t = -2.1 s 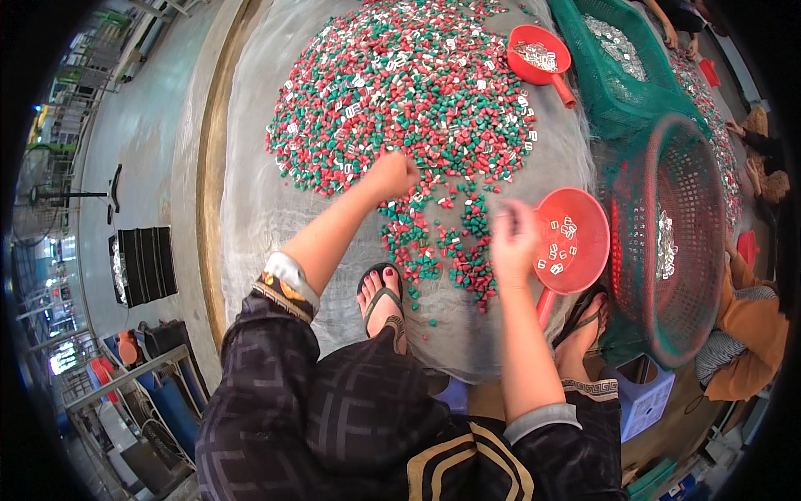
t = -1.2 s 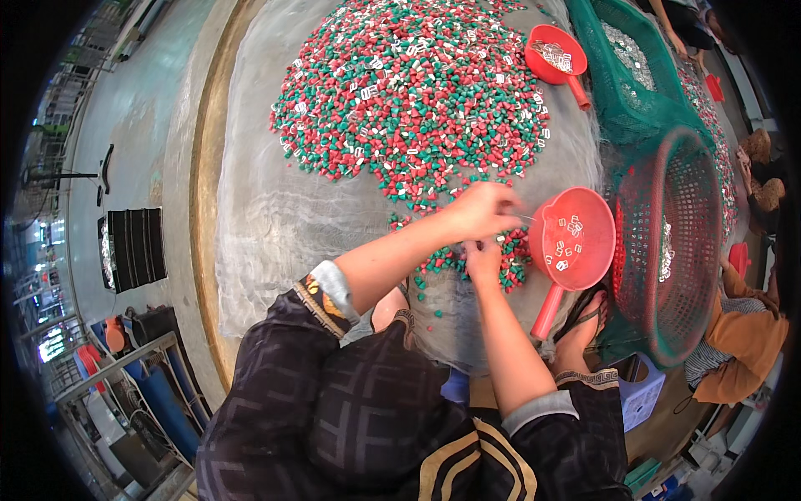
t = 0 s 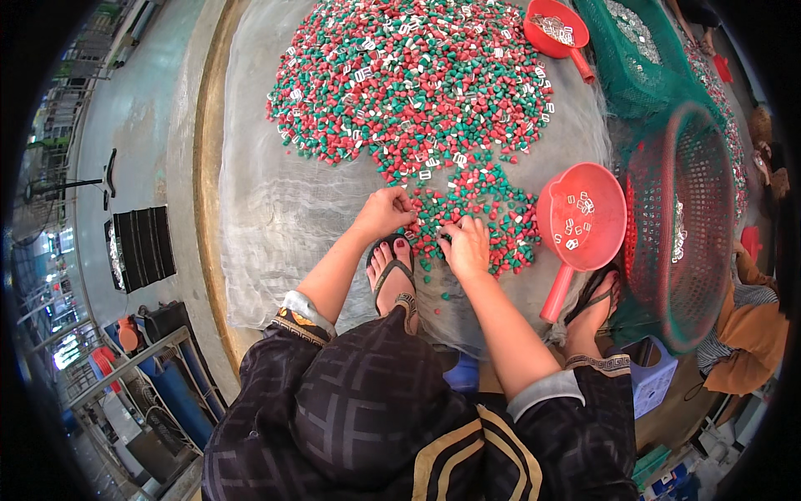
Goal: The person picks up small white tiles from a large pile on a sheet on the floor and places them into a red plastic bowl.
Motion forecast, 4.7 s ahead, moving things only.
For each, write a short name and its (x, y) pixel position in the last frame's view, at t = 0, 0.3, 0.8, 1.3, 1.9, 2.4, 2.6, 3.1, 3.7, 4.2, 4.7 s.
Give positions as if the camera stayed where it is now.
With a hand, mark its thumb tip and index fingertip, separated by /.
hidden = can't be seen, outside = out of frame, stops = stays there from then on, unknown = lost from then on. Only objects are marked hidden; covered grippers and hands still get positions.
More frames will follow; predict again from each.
small white buckle-shaped tile: (446, 235) (453, 217) (469, 210) (484, 210) (481, 210) (482, 203) (483, 201) (500, 184) (562, 39) hidden hidden
small white buckle-shaped tile: (414, 205) (422, 202) (436, 197) (451, 191) (475, 191) (495, 192) (563, 201) hidden hidden hidden hidden
left hand: (412, 218)/(408, 211) (407, 234)/(406, 226) (458, 211)/(456, 208) (449, 168)/(452, 177) (428, 200)/(425, 195) (496, 189)/(492, 187) (544, 187)/(546, 184) (497, 173)/(502, 168) (560, 53)/(550, 46) (446, 180)/(450, 174) (449, 170)/(449, 163)
right hand: (444, 241)/(446, 231) (455, 223)/(455, 221) (473, 214)/(468, 215) (489, 215)/(483, 213) (486, 214)/(480, 214) (485, 210)/(480, 208) (485, 208)/(481, 206) (501, 190)/(495, 188) (504, 197)/(498, 193) (486, 212)/(488, 207) (490, 216)/(495, 210)

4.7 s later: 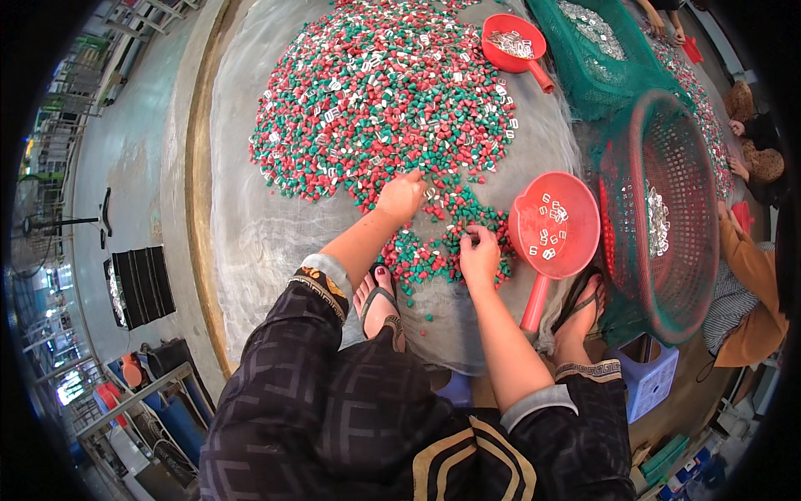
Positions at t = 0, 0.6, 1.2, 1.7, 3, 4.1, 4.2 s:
small white buckle-shaped tile: (474, 238) (451, 250) (453, 230) (459, 232) hidden (450, 206) (455, 196)
small white buckle-shaped tile: hidden hidden hidden (432, 231) hidden (420, 201) (422, 204)
left hand: (423, 197)/(423, 190) (406, 212)/(405, 208) (383, 186)/(382, 179) (388, 201)/(390, 196) (406, 247)/(409, 238) (431, 177)/(444, 181) (419, 167)/(444, 176)
right hand: (466, 236)/(470, 230) (454, 240)/(448, 241) (460, 231)/(454, 243) (457, 233)/(456, 244) (454, 241)/(458, 234) (456, 214)/(452, 211) (462, 203)/(459, 201)

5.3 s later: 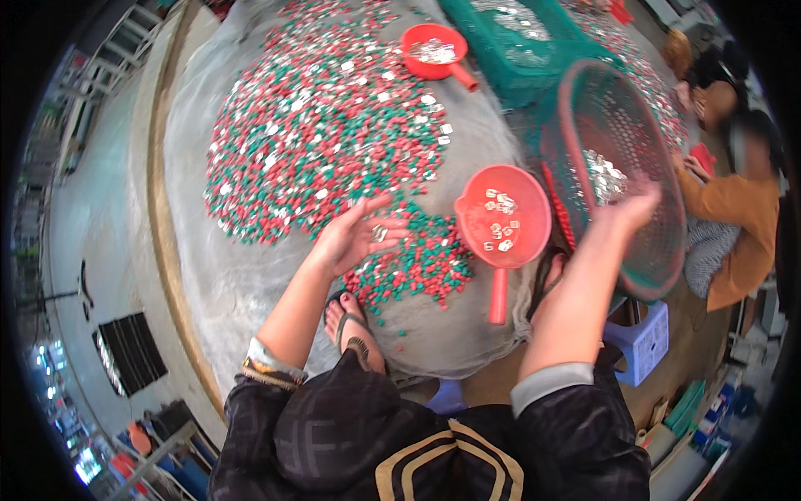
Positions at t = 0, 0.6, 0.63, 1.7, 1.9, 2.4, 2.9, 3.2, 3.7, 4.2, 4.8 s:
small white buckle-shaped tile: (379, 233) (411, 46) (412, 46) hidden hidden hidden hidden hidden hidden hidden hidden
small white buckle-shaped tile: hidden hidden hidden hidden hidden hidden hidden (399, 246) (408, 248) (412, 248) (418, 242)
left hand: (363, 197)/(392, 199) (408, 43)/(400, 46) (409, 42)/(400, 45) (370, 222)/(369, 212) (372, 238)/(370, 232) (362, 211)/(357, 204) (369, 252)/(369, 241) (363, 248)/(361, 233) (365, 242)/(356, 235) (385, 251)/(382, 235) (437, 77)/(426, 96)
right hand: (641, 178)/(631, 175) (534, 151)/(554, 140) (533, 150)/(552, 140) (396, 291)/(387, 272) (408, 263)/(411, 247) (482, 188)/(480, 181) (410, 225)/(407, 223) (401, 250)/(401, 246) (408, 252)/(410, 247) (411, 250)/(413, 247) (416, 244)/(418, 243)

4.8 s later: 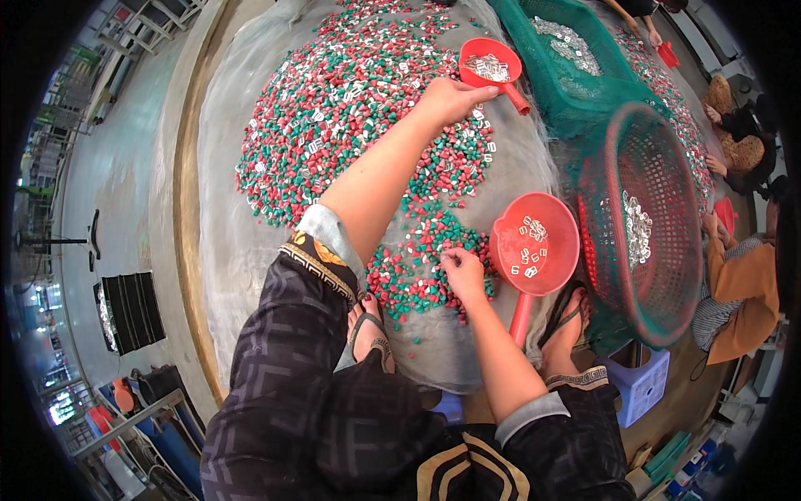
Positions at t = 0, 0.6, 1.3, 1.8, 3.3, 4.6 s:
small white buckle-shaped tile: (444, 254) (457, 212) hidden hidden hidden hidden
left hand: (493, 96)/(478, 113) (446, 165)/(464, 175) (420, 193)/(425, 190) (431, 280)/(438, 257) (412, 279)/(413, 269) (376, 240)/(379, 209)
right hand: (442, 256)/(444, 255) (457, 219)/(472, 216) (519, 217)/(529, 215) (467, 250)/(472, 240) (424, 275)/(426, 265) (429, 272)/(423, 273)

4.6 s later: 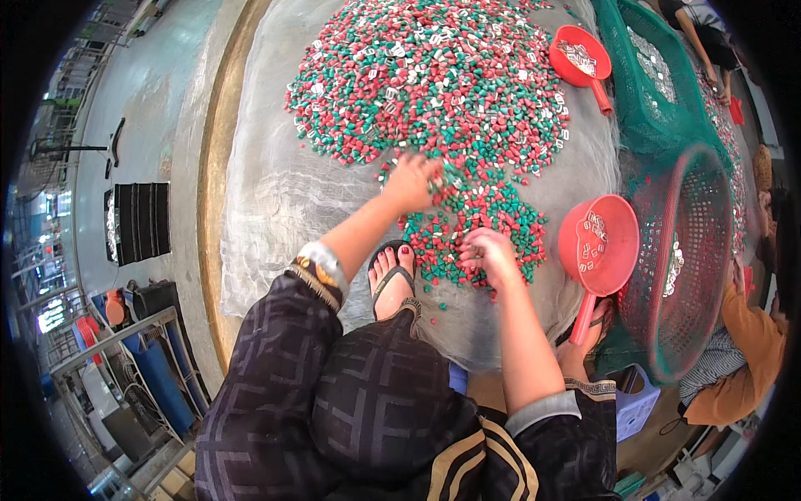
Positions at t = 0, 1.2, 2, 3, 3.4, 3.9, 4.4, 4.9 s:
small white buckle-shaped tile: hidden (556, 218) (488, 232) hidden hidden hidden hidden (459, 232)
left hand: (425, 192)/(436, 161) (445, 222)/(442, 215) (446, 213)/(452, 204) (444, 223)/(447, 214) (441, 217)/(437, 215) (434, 212)/(432, 207) (447, 219)/(440, 214) (451, 234)/(445, 222)
right hand: (474, 239)/(467, 238) (544, 205)/(548, 206) (508, 208)/(482, 214) (469, 243)/(466, 229) (466, 242)/(470, 236) (462, 235)/(466, 232) stops

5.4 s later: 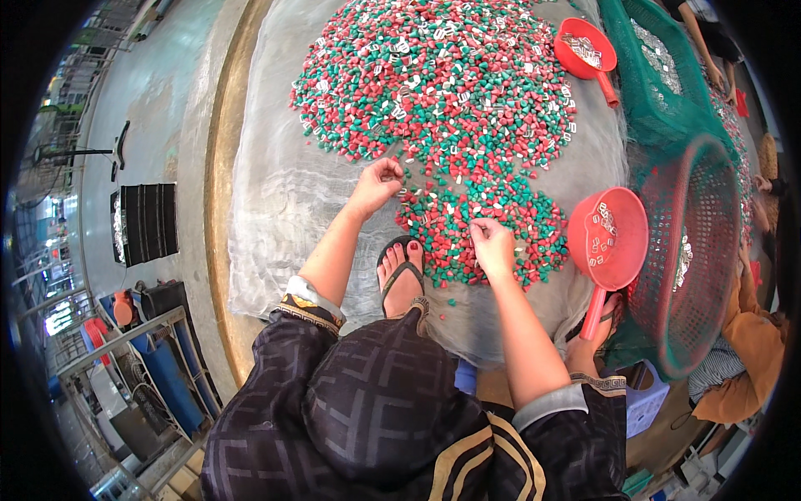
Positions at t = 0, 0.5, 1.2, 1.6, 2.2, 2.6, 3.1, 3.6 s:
small white buckle-shaped tile: hidden hidden (445, 211) (492, 209) (565, 208) (581, 215) (584, 216) (693, 231)
small white buckle-shaped tile: hidden (404, 205) (434, 204) (484, 197) (549, 87) (583, 148) hidden hidden
left hand: (402, 187)/(399, 179) (399, 209)/(395, 200) (434, 208)/(433, 202) (486, 205)/(478, 196) (573, 61)/(579, 82) (607, 106)/(609, 134) (656, 156)/(645, 149) (494, 110)/(503, 124)
right hand: (471, 227)/(473, 224) (429, 230)/(430, 218) (456, 207)/(453, 211) (501, 193)/(494, 202) (597, 193)/(565, 173) (617, 210)/(589, 179) (619, 208)/(597, 186) (693, 223)/(703, 222)

